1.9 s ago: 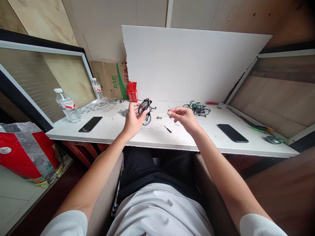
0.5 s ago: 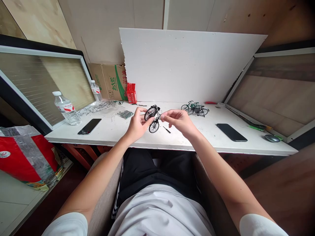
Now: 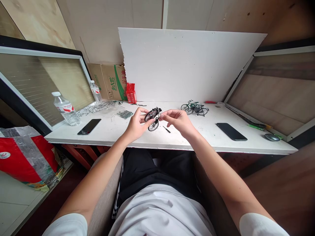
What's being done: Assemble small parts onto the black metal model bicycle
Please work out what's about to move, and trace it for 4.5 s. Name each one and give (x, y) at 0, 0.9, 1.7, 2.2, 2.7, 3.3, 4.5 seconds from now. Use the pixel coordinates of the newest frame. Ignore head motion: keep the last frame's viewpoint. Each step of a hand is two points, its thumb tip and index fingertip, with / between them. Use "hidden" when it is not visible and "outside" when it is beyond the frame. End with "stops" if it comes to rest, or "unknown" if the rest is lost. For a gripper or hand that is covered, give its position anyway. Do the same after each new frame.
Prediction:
left hand: (156, 120)/(148, 114) (157, 120)/(147, 114) (155, 117)/(147, 114) (156, 119)/(147, 115) (159, 121)/(149, 117) (160, 123)/(150, 118) (162, 123)/(151, 119)
right hand: (160, 115)/(160, 118) (160, 115)/(161, 118) (161, 114)/(161, 117) (165, 110)/(165, 114) (160, 114)/(162, 117) (159, 115)/(161, 119) (156, 117)/(161, 121)

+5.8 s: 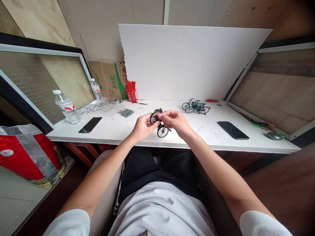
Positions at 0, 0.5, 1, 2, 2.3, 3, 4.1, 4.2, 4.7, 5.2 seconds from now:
black metal model bicycle: (160, 123) (160, 123) (159, 123) (140, 112) (136, 109) (133, 109) (136, 110) (136, 111) (130, 108) (138, 110)
small black screwdriver: hidden hidden hidden (168, 128) (168, 128) hidden (162, 126) stops
left hand: (163, 122)/(161, 117) (161, 120)/(160, 118) (159, 118)/(159, 116) (135, 104)/(135, 104) (133, 102)/(132, 102) (129, 101)/(128, 101) (132, 102)/(132, 101) (132, 103)/(132, 101) (125, 99)/(124, 98) (135, 101)/(133, 101)
right hand: (158, 115)/(161, 119) (159, 115)/(161, 118) (160, 111)/(161, 119) (166, 116)/(166, 119) (165, 122)/(164, 121) (165, 128)/(168, 128) (170, 126)/(169, 128) (169, 127)/(169, 128) (174, 121)/(172, 120) (179, 124)/(179, 125)

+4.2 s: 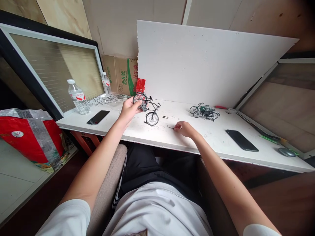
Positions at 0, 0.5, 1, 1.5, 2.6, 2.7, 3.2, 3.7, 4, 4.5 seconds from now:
black metal model bicycle: (147, 109) (141, 105) (149, 108) (165, 121) (170, 123) (169, 123) (169, 122) (168, 122) (168, 122) (165, 120)
left hand: (144, 100)/(144, 99) (137, 96)/(136, 94) (147, 98)/(145, 98) (166, 113)/(165, 112) (172, 117)/(172, 113) (172, 117)/(172, 113) (173, 118)/(171, 114) (172, 119)/(169, 112) (173, 121)/(171, 113) (169, 118)/(166, 111)
right hand: (176, 129)/(175, 129) (182, 123)/(179, 123) (186, 127)/(186, 128) (182, 113)/(184, 114) (177, 117)/(173, 120) (178, 118)/(173, 121) (178, 118)/(172, 121) (169, 121)/(176, 123) (171, 118)/(180, 127) (172, 117)/(172, 118)

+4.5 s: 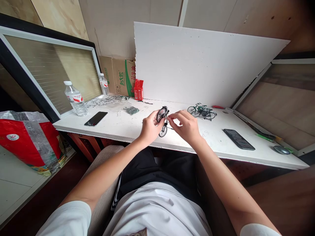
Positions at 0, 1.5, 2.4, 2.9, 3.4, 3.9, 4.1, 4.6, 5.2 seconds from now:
black metal model bicycle: (163, 121) (163, 121) (163, 121) (163, 122) (163, 123) (165, 119) (167, 118) stops
left hand: (167, 118)/(164, 111) (166, 120)/(165, 114) (165, 119)/(166, 115) (165, 120)/(166, 115) (166, 120)/(166, 115) stops
right hand: (169, 118)/(169, 119) (168, 118)/(170, 122) (166, 123)/(166, 122) (167, 123)/(167, 123) (168, 122)/(168, 122) (168, 116)/(170, 118) (168, 116)/(175, 115) (170, 118)/(176, 113) (169, 117)/(175, 110)

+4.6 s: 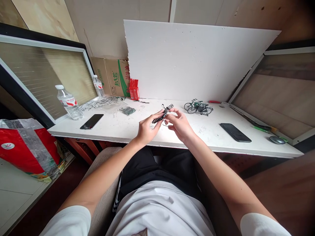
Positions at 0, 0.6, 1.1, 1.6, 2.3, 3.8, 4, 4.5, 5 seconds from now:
black metal model bicycle: (163, 115) (162, 115) (161, 115) (161, 115) (161, 116) (159, 115) (160, 116) (159, 118) (156, 120)
left hand: (163, 121)/(165, 114) (163, 121)/(163, 113) (162, 121)/(163, 113) (162, 120)/(161, 112) (162, 121)/(160, 112) (161, 119)/(158, 112) (162, 121)/(159, 116) (159, 124)/(154, 122) (155, 132)/(150, 118)
right hand: (165, 116)/(171, 111) (164, 115)/(170, 108) (164, 114)/(169, 109) (165, 112)/(170, 110) (165, 112)/(171, 110) (161, 115)/(166, 120) (162, 115)/(164, 120) (160, 118)/(160, 121) (155, 124)/(155, 125)

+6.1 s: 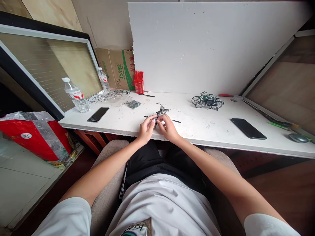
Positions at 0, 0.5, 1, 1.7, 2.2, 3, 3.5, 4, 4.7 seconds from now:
right hand: (158, 121)/(157, 123) (157, 121)/(157, 122) (157, 121)/(157, 123) (158, 126)/(159, 122) (159, 123)/(158, 124) (161, 122)/(159, 124) (159, 122)/(158, 125) (157, 123)/(157, 123) (159, 121)/(162, 128)

